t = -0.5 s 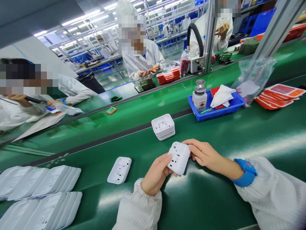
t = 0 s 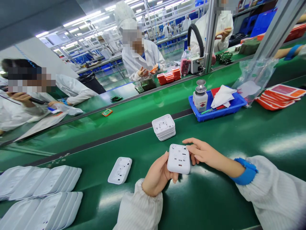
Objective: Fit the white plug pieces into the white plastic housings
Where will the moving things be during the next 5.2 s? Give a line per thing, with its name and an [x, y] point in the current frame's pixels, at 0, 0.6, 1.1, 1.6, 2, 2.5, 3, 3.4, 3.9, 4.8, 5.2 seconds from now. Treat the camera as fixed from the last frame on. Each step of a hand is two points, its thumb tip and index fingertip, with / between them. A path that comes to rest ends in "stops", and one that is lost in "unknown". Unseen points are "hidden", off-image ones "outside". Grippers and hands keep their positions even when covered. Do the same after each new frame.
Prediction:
white plastic housing: [179, 159] [178, 159] [178, 161] [177, 162] [177, 162] [178, 162] [173, 160] [174, 163] stops
left hand: [168, 151]/[183, 153] [169, 152]/[180, 155] [170, 151]/[180, 157] [170, 153]/[179, 158] [170, 154]/[180, 158] [172, 154]/[180, 157] [165, 153]/[173, 152] [167, 154]/[175, 154] [167, 153]/[175, 154] [168, 153]/[176, 154] [168, 155]/[175, 157]
right hand: [185, 147]/[181, 144] [183, 153]/[180, 149] [183, 155]/[180, 149] [182, 156]/[180, 149] [183, 156]/[180, 150] [183, 157]/[180, 154] [182, 156]/[181, 157] [182, 155]/[182, 159] [183, 157]/[183, 161] [182, 158]/[186, 161] [181, 159]/[186, 161]

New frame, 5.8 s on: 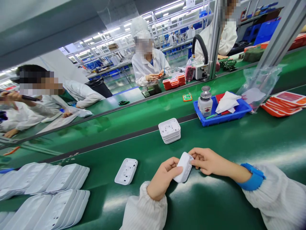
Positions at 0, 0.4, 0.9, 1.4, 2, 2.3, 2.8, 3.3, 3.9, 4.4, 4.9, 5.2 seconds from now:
white plastic housing: [184, 167] [185, 169] [183, 168] [130, 162] [121, 171] [118, 176] stops
white plastic housing: [169, 128] [169, 128] [169, 128] [169, 128] [169, 128] [169, 128] [169, 128] [192, 159] [190, 159] [188, 152] [184, 155] [184, 158]
left hand: [184, 166]/[183, 168] [188, 169]/[186, 169] [183, 168]/[182, 168] [133, 166]/[132, 170] [126, 171]/[121, 173] [154, 156]/[150, 152] [164, 137]/[164, 134] [181, 163]/[186, 162] [183, 164]/[186, 156] [180, 158]/[180, 146] [179, 153]/[185, 156] [179, 151]/[183, 162]
right hand: [187, 162]/[188, 161] [187, 161]/[187, 159] [188, 163]/[186, 159] [189, 164]/[187, 161] [188, 159]/[187, 157] [187, 162]/[187, 160] [188, 163]/[187, 162] [189, 167]/[187, 152] [189, 165]/[190, 157] [189, 158]/[189, 153] [191, 164]/[184, 143] [190, 161]/[184, 146]

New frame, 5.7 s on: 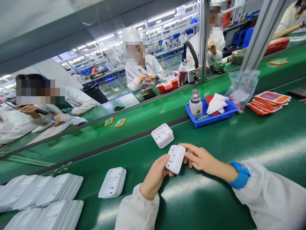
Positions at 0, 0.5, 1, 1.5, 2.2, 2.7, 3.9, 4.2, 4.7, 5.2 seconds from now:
white plastic housing: [175, 159] [171, 154] [172, 159] [96, 175] [111, 181] [106, 183] stops
white plastic housing: [162, 134] [162, 134] [162, 134] [162, 134] [162, 134] [162, 134] [164, 163] [167, 164] [166, 165] [163, 162]
left hand: [170, 153]/[177, 159] [165, 152]/[170, 156] [165, 153]/[169, 160] [107, 175]/[101, 176] [117, 176]/[113, 176] [173, 165]/[173, 164] [163, 163]/[162, 156] [157, 157]/[169, 161] [158, 159]/[168, 166] [155, 158]/[164, 161]
right hand: [183, 153]/[177, 147] [183, 155]/[177, 149] [183, 163]/[179, 161] [183, 166]/[181, 165] [175, 140]/[174, 135] [170, 139]/[169, 139] [172, 168]/[173, 169] [171, 175]/[175, 174] [173, 155]/[179, 166] [169, 163]/[177, 170]

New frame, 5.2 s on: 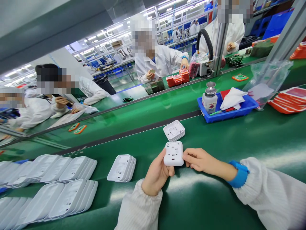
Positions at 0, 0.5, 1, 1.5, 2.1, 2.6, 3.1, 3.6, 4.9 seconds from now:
white plastic housing: [174, 154] [172, 152] [174, 154] [173, 153] [160, 151] [104, 170] [118, 167] [118, 167] [100, 188]
white plastic housing: [174, 130] [174, 130] [174, 130] [174, 130] [174, 130] [174, 130] [174, 130] [174, 130] [179, 150]
left hand: [165, 149]/[174, 153] [165, 148]/[174, 152] [167, 148]/[177, 152] [166, 147]/[175, 154] [157, 149]/[163, 151] [116, 167]/[110, 176] [127, 167]/[111, 163] [130, 171]/[110, 163] [182, 154]/[175, 142]
right hand: [181, 155]/[187, 163] [182, 154]/[184, 156] [178, 182]/[173, 170] [180, 177]/[174, 170] [185, 168]/[176, 161] [187, 140]/[182, 132] [186, 140]/[181, 132] [187, 139]/[182, 134] [188, 148]/[188, 150]

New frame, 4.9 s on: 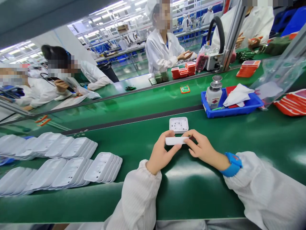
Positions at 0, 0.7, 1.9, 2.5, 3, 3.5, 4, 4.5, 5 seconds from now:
white plastic housing: [176, 141] [178, 151] [174, 142] [178, 140] [181, 140] [181, 142] [179, 145] stops
left hand: [179, 144]/[174, 133] [170, 134]/[171, 145] [163, 133]/[174, 133] [168, 136]/[177, 134] [175, 139]/[179, 144] [174, 139]/[182, 137] [172, 137]/[181, 136] stops
right hand: [186, 139]/[185, 141] [180, 140]/[182, 147] [182, 134]/[184, 145] [186, 131]/[183, 133] [181, 143]/[180, 130] [180, 149]/[178, 130] [176, 157]/[170, 141] [178, 159]/[174, 156] [178, 160]/[174, 158]

